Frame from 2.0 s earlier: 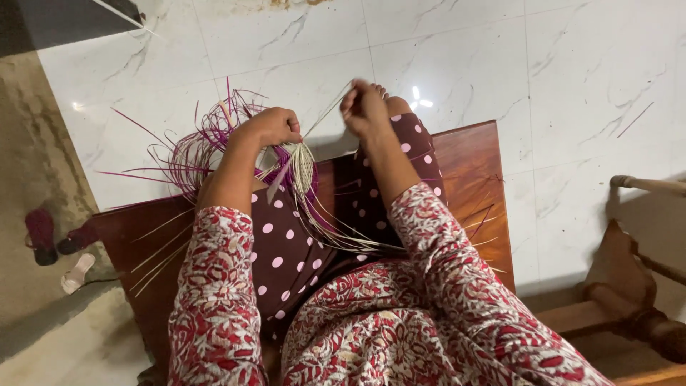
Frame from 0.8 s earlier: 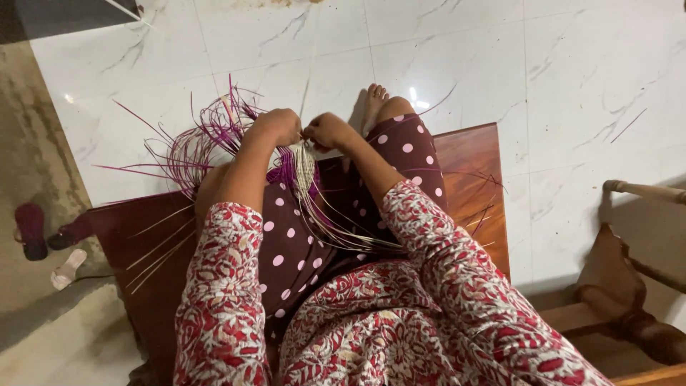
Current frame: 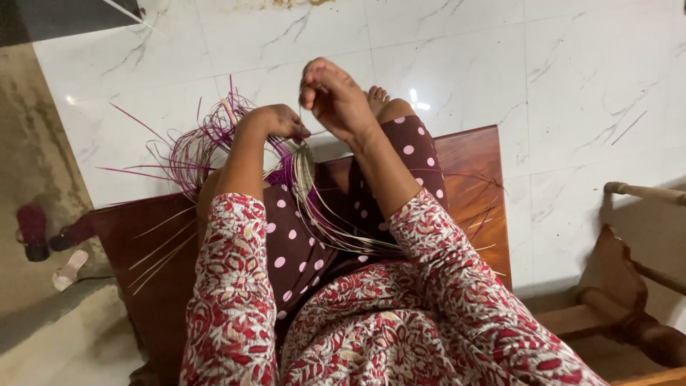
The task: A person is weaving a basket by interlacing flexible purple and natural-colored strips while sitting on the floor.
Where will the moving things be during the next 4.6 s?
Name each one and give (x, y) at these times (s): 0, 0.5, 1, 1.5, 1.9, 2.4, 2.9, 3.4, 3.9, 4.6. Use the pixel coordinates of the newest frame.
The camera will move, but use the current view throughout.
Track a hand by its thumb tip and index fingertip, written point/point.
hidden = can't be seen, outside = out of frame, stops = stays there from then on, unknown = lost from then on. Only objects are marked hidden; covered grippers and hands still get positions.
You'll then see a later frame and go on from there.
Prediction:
left hand: (312, 137)/(302, 140) (306, 145)/(307, 141) (294, 133)/(292, 131) (306, 133)/(308, 136) (282, 149)/(286, 145) (281, 147)/(283, 156) (287, 148)/(288, 149) (277, 145)/(278, 143) (275, 150)/(273, 146) (263, 152)/(266, 151)
right hand: (307, 73)/(309, 82) (311, 74)/(311, 78) (301, 129)/(303, 141) (371, 7)/(361, 31) (311, 114)/(305, 103) (304, 161)/(311, 158) (363, 208)/(357, 210) (299, 130)/(298, 130) (301, 132)/(302, 135) (297, 147)/(298, 143)

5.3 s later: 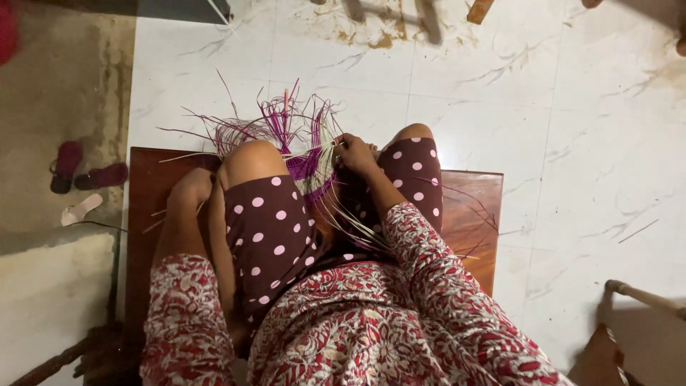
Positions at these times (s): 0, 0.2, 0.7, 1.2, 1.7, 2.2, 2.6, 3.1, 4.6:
left hand: (213, 189)/(217, 190) (216, 190)/(218, 194) (258, 129)/(254, 152) (308, 158)/(309, 153) (309, 157)/(312, 156) (306, 155)/(313, 154) (312, 155)/(312, 153) (305, 150)/(310, 152) (313, 153)/(313, 153)
right hand: (335, 149)/(333, 146) (335, 151)/(334, 148) (336, 153)/(335, 149) (338, 152)/(335, 148) (341, 153)/(339, 144) (317, 160)/(323, 160) (307, 128)/(313, 129) (302, 154)/(306, 152) (307, 133)/(318, 137)

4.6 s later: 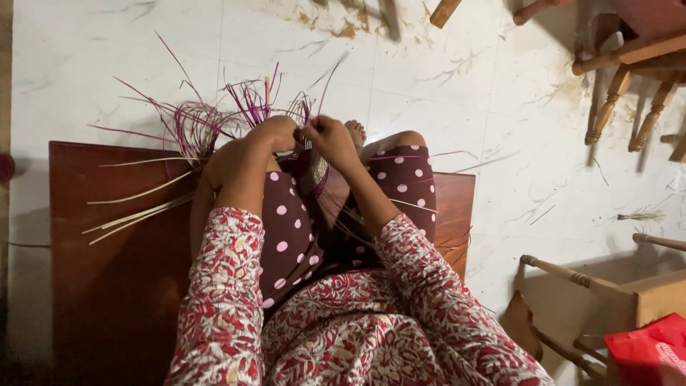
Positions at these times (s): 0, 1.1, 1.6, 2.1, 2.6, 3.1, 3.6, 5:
partly woven purple and natural basket: (307, 167) (290, 159) (295, 163) (294, 166) (308, 161) (297, 165) (303, 166) (294, 170)
right hand: (298, 130)/(308, 135) (297, 153)/(306, 160) (309, 145)/(313, 157) (310, 160)/(315, 167) (305, 119)/(304, 130) (296, 153)/(308, 153) (309, 182)/(311, 201) (310, 158)/(307, 141)

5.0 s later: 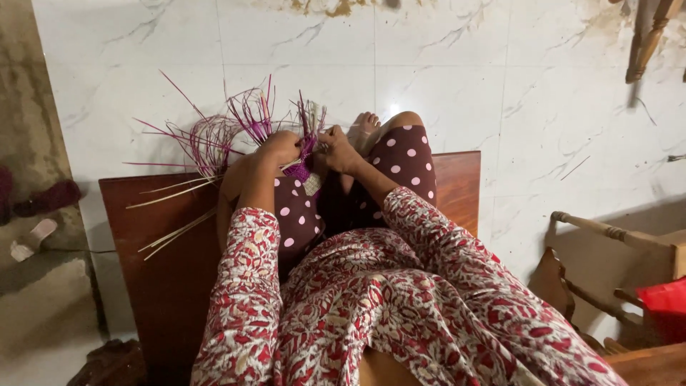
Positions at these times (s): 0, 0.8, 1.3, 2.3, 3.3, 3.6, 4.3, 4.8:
right hand: (317, 156)/(312, 141) (308, 146)/(314, 140) (311, 141)/(319, 135) (313, 143)/(322, 141) (317, 161)/(326, 153) (313, 137)/(322, 136) (317, 140)/(323, 137) (318, 144)/(323, 144)

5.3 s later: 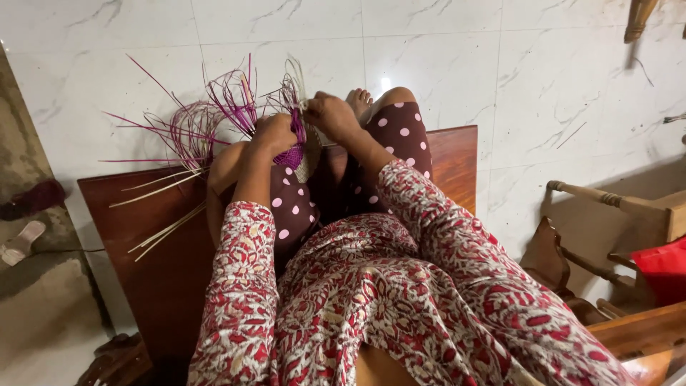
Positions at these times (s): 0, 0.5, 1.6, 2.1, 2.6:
right hand: (305, 119)/(310, 117) (308, 141)/(313, 134) (301, 118)/(309, 115) (310, 140)/(315, 133) (310, 126)/(313, 121)

